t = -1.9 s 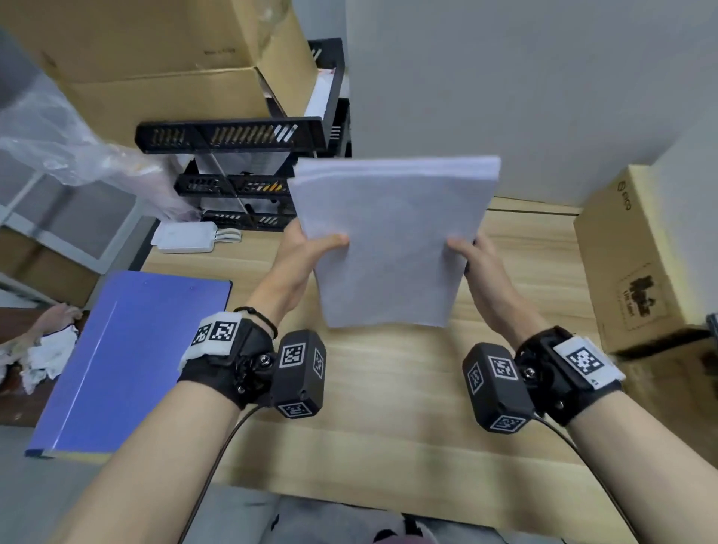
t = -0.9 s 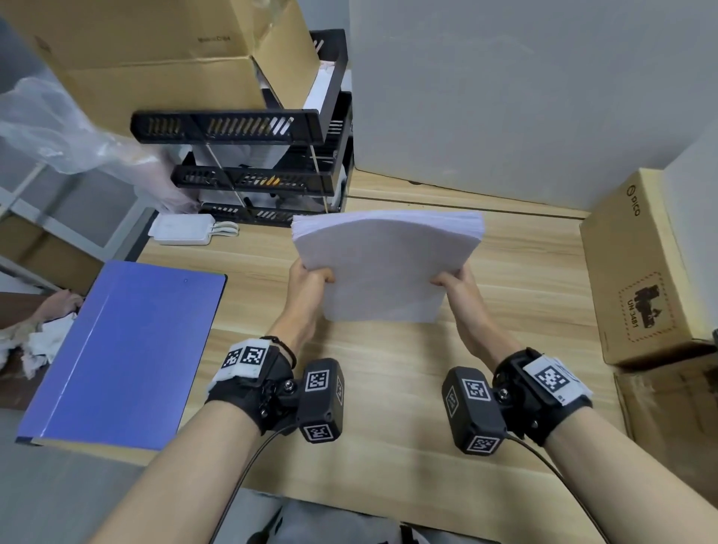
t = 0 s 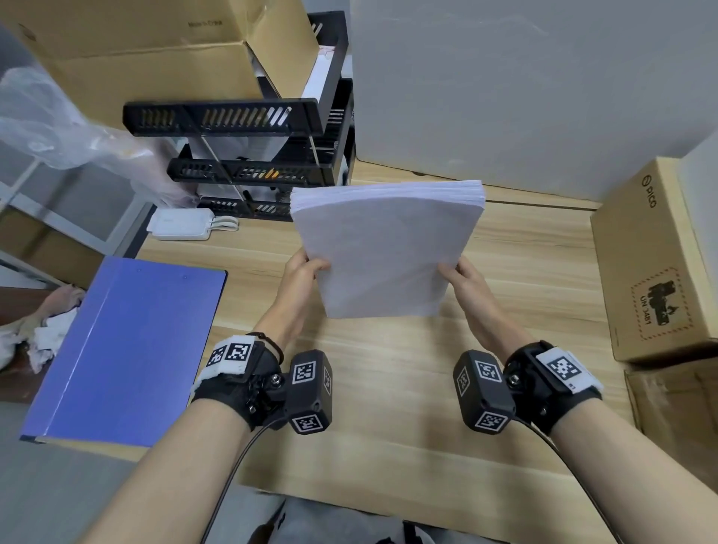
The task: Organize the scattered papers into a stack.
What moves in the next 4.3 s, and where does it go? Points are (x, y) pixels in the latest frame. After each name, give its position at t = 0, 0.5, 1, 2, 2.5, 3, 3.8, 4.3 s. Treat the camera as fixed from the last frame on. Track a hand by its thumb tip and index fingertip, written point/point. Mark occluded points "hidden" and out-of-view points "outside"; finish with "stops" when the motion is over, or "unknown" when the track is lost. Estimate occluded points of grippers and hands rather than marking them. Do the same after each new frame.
stack of white paper: (386, 248) (400, 286) (370, 371) (405, 226) (410, 243) (415, 230) (422, 241) (407, 240)
left hand: (325, 266)/(336, 246) (323, 281)/(320, 255) (343, 305)/(351, 295) (340, 229)/(341, 216) (334, 265)/(339, 240) (334, 239)/(345, 229) (396, 269)/(395, 261) (374, 273)/(374, 257)
right hand: (442, 265)/(432, 253) (456, 262)/(452, 278) (424, 310)/(422, 326) (479, 257)/(482, 248) (476, 271)/(480, 258) (489, 258)/(483, 263) (454, 305)/(454, 297) (460, 281)/(452, 276)

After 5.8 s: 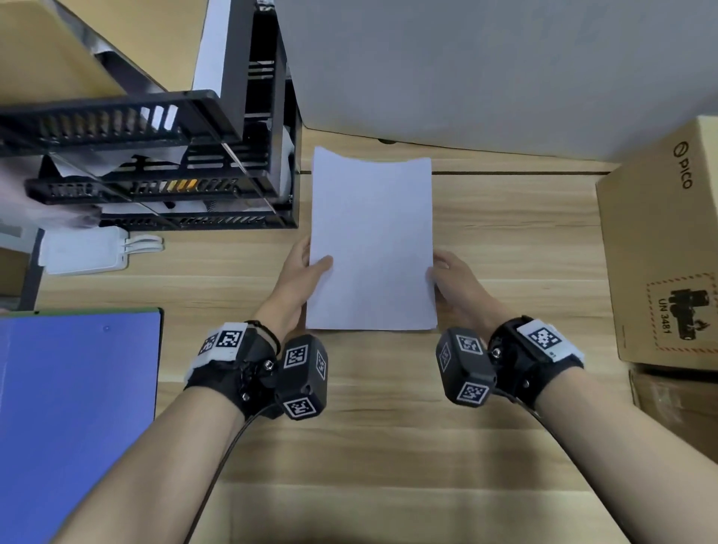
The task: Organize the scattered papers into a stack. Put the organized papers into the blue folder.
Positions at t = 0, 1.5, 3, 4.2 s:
blue folder: (70, 415) (67, 414) (378, 440) outside
left hand: (331, 259)/(321, 236) (59, 443)/(49, 422) (322, 472)/(321, 434) (283, 457)/(314, 417)
right hand: (429, 274)/(419, 258) (199, 413)/(190, 414) (448, 445)/(446, 440) (352, 489)/(317, 500)

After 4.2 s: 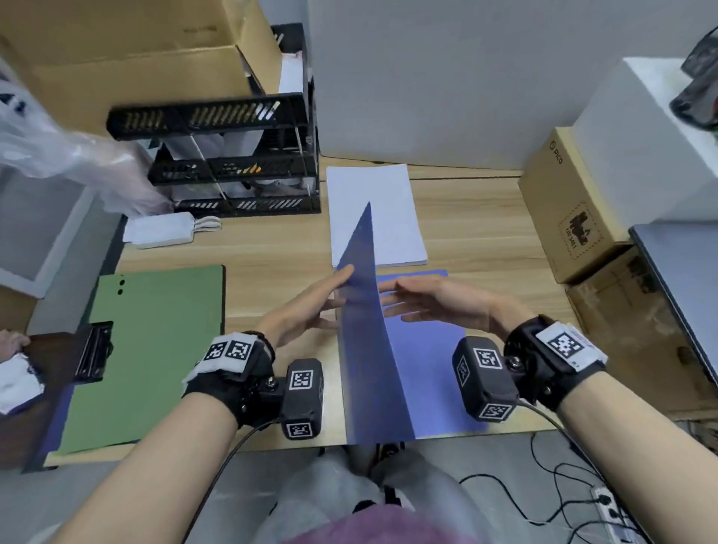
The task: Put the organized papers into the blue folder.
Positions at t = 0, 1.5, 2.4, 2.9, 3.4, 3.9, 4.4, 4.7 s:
blue folder: (398, 350) (351, 351) stops
sheaf of white paper: hidden hidden hidden hidden (385, 199) (411, 182) (402, 235) (406, 222)
left hand: (356, 266)/(364, 276) (296, 297)/(302, 295) (337, 245)/(338, 245) (338, 244)/(338, 244) (341, 231)/(334, 229) (356, 223)/(366, 204) (353, 236)/(358, 218) (348, 220)/(362, 211)
right hand: (399, 280)/(377, 293) (416, 294)/(406, 288) (431, 248)/(427, 256) (425, 241)/(421, 243) (427, 242)/(421, 229) (445, 252)/(436, 240) (439, 246)/(429, 233) (449, 229)/(438, 220)

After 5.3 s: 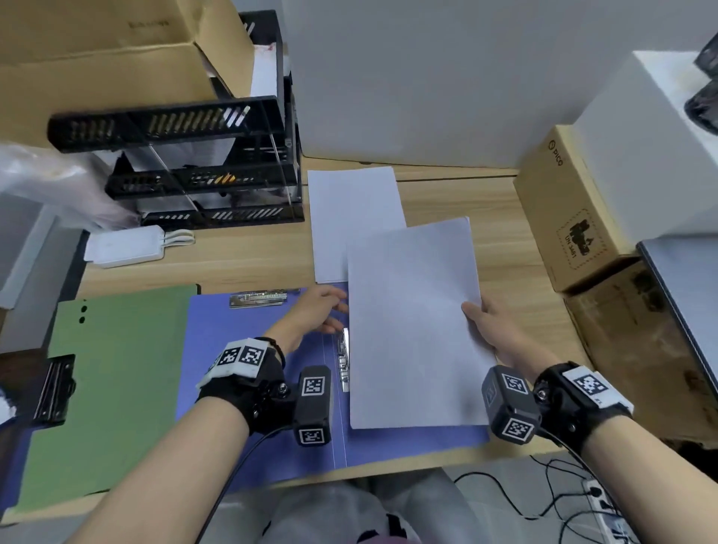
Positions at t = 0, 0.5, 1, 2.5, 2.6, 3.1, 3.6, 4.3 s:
sheaf of white paper: (416, 328) (415, 361) (406, 354) stops
left hand: (333, 299)/(348, 299) (325, 338)/(331, 326) (327, 330)/(340, 331) (344, 374)/(336, 366) (333, 366)/(334, 366) (308, 289)/(322, 280) (313, 261)/(319, 255) (315, 256)/(318, 247)
right hand: (465, 305)/(454, 304) (456, 336)/(447, 336) (446, 334)/(440, 335) (446, 344)/(441, 333) (452, 348)/(446, 332) (437, 292)/(428, 284) (422, 253)/(412, 255) (399, 243)/(395, 242)

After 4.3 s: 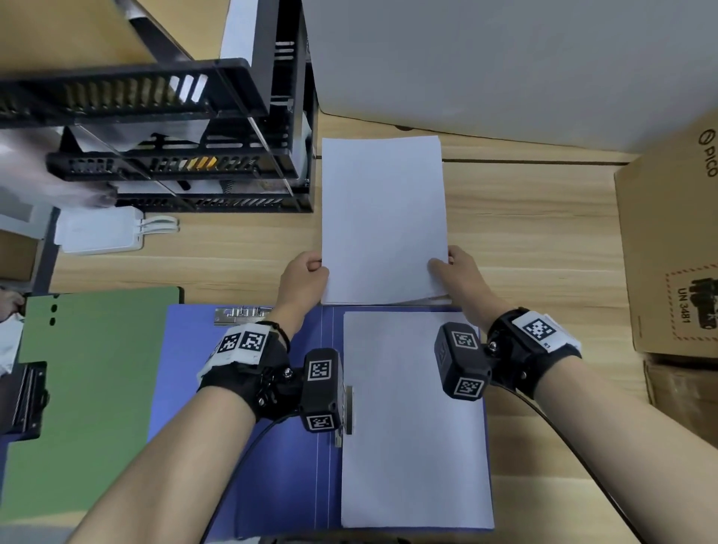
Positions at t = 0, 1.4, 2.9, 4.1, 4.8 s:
sheaf of white paper: (384, 220) (276, 333) (255, 420) (260, 426) (260, 426)
left hand: (321, 270)/(328, 254) (196, 343)/(210, 314) (181, 401)/(180, 363) (244, 333)/(253, 303) (278, 303)/(279, 306)
right hand: (433, 265)/(428, 259) (354, 354)/(334, 339) (316, 396)/(318, 383) (360, 353)/(347, 361) (335, 317)/(331, 339)

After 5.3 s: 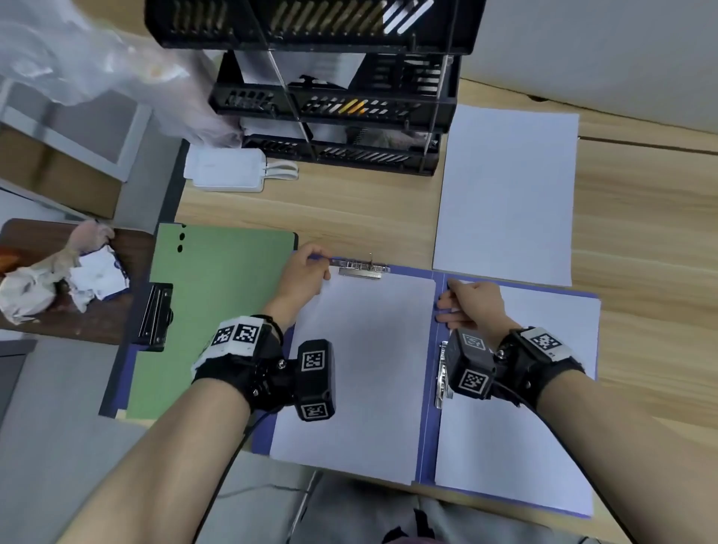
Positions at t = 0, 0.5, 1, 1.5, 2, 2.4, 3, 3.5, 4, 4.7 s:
blue folder: (432, 378) (432, 378) (432, 378) (432, 378) (432, 378) (442, 411) (541, 448) (537, 411) (550, 423) (586, 343)
sheaf of white paper: (359, 376) (359, 376) (359, 376) (359, 376) (359, 376) (361, 393) hidden hidden hidden hidden
left hand: (322, 260)/(333, 257) (345, 240)/(359, 245) (336, 264)/(332, 259) (289, 272)/(294, 260) (279, 321)/(282, 311) (286, 310)/(297, 297) (556, 357)/(575, 345) (443, 368)/(447, 365) (497, 413)/(499, 382) (485, 359)/(486, 332)
right hand: (448, 281)/(440, 299) (449, 281)/(440, 300) (449, 279)/(440, 297) (446, 278)/(438, 297) (449, 312)/(440, 321) (443, 321)/(431, 327) (590, 387)/(557, 356) (630, 432)/(647, 432) (643, 434)/(656, 453) (630, 402)/(625, 385)

